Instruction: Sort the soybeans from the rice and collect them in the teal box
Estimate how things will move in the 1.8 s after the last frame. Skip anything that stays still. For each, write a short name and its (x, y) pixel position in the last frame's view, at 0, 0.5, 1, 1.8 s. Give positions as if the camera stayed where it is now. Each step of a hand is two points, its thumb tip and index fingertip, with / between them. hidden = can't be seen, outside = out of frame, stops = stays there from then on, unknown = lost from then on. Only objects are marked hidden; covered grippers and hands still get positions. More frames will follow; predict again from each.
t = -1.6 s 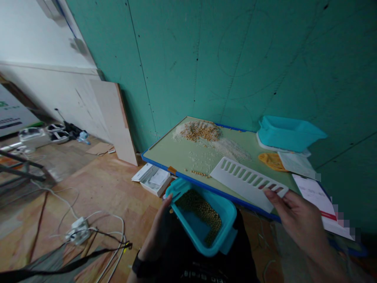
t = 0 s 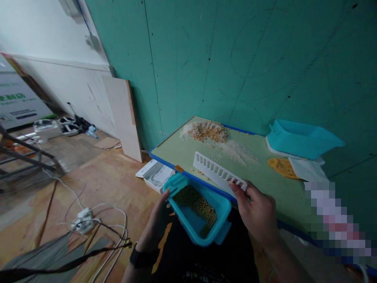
white slotted plastic scraper: (219, 175) (211, 172) (206, 170) (205, 171)
right hand: (232, 185)/(230, 183) (224, 182)/(222, 181) (220, 178)/(217, 179) (217, 179)/(215, 178)

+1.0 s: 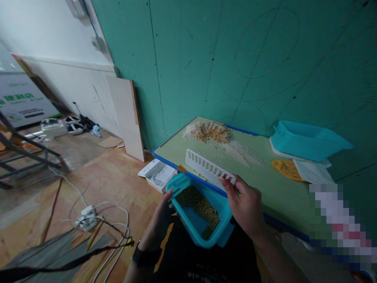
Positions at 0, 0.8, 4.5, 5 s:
white slotted plastic scraper: (210, 171) (208, 171) (222, 138) (223, 140)
right hand: (224, 179)/(221, 180) (221, 179)/(219, 178) (232, 137)/(231, 141) (233, 138)/(232, 141)

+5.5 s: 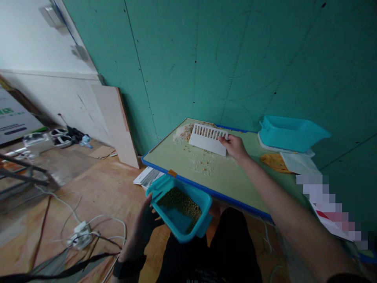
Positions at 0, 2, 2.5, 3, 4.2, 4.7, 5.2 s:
white slotted plastic scraper: (208, 139) (193, 151) (196, 155) (193, 156) (194, 158) (190, 164) (214, 158)
teal box with soybeans: (178, 208) (177, 205) (181, 207) hidden (179, 201) (179, 202) (193, 215)
right hand: (217, 137)/(218, 140) (202, 145)/(204, 148) (207, 149)/(208, 152) (203, 150)/(204, 152) (202, 152)/(204, 156) (200, 158)/(202, 162) (225, 154)/(226, 157)

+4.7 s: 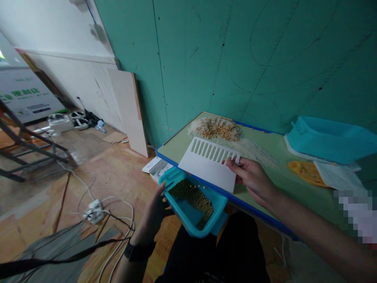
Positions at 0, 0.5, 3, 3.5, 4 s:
white slotted plastic scraper: (210, 164) (236, 160) (253, 150) (248, 159) (244, 163)
teal box with soybeans: (193, 201) (208, 219) hidden hidden (210, 218)
left hand: (164, 183)/(176, 184) (182, 192)/(190, 187) unknown
right hand: (226, 160)/(223, 163) (252, 156)/(251, 159) (267, 150)/(263, 152) (265, 158)/(259, 160) (263, 162)/(257, 164)

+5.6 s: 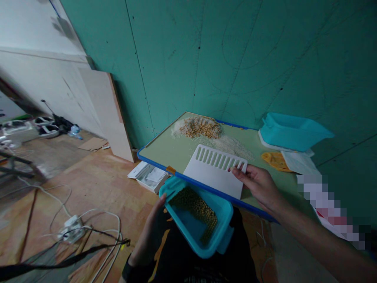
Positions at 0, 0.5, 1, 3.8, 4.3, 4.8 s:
white slotted plastic scraper: (216, 171) (184, 169) (169, 157) (241, 150) (244, 161) (206, 146)
teal box with soybeans: (196, 215) (195, 220) (194, 224) hidden hidden (185, 219)
right hand: (230, 169)/(227, 171) (200, 182)/(193, 179) (169, 172)/(168, 163) (256, 154)/(252, 155) (262, 166)/(256, 165) (218, 154)/(215, 158)

